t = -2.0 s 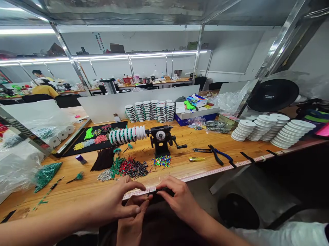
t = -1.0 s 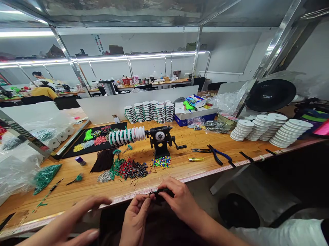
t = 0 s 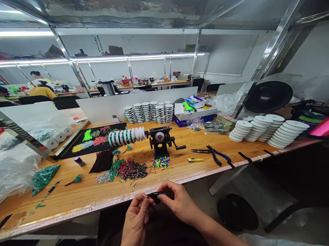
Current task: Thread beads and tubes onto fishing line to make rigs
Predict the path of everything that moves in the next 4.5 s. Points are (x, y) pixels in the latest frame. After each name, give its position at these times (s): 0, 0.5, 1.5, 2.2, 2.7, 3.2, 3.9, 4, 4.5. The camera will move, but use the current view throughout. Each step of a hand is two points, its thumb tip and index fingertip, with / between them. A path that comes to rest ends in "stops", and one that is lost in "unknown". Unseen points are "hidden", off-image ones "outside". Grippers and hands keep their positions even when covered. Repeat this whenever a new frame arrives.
fishing line rig with green beads and black tubes: (155, 195) (155, 197) (154, 197) (152, 198) (150, 205) (155, 193) (151, 202) (150, 202) (151, 200)
left hand: (151, 199)/(148, 199) (153, 202)/(149, 203) (151, 206)/(149, 203) (149, 206)/(148, 203) (151, 210)/(152, 211) (89, 187)/(90, 186) (147, 206)/(150, 207) (146, 204)/(147, 206) (145, 201)/(144, 205)
right hand: (160, 196)/(157, 194) (159, 200)/(157, 196) (152, 197)/(152, 200) (150, 196)/(154, 199) (149, 201)/(153, 204) (156, 192)/(158, 195) (150, 204)/(153, 205) (151, 205)/(151, 205) (153, 203)/(151, 203)

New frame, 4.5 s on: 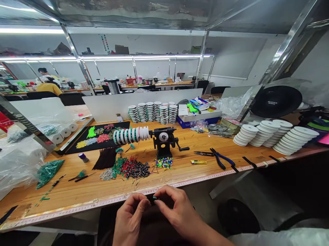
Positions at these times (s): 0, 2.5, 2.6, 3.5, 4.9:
fishing line rig with green beads and black tubes: (154, 198) hidden (134, 211) (143, 216) (152, 221)
right hand: (156, 202)/(154, 202) (140, 166)/(139, 171) (137, 187)/(136, 193) (151, 217)/(144, 214) (154, 225)/(151, 223)

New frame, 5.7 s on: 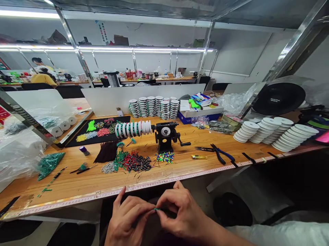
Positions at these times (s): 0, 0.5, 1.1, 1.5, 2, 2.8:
left hand: (148, 210)/(155, 210) (144, 208)/(151, 209) (146, 208)/(153, 210) (146, 207)/(152, 208) (157, 208)/(160, 206) (150, 210)/(155, 196)
right hand: (160, 213)/(158, 214) (166, 209)/(164, 212) (164, 211)/(160, 210) (164, 209)/(158, 205) (159, 204)/(164, 212) (152, 208)/(152, 213)

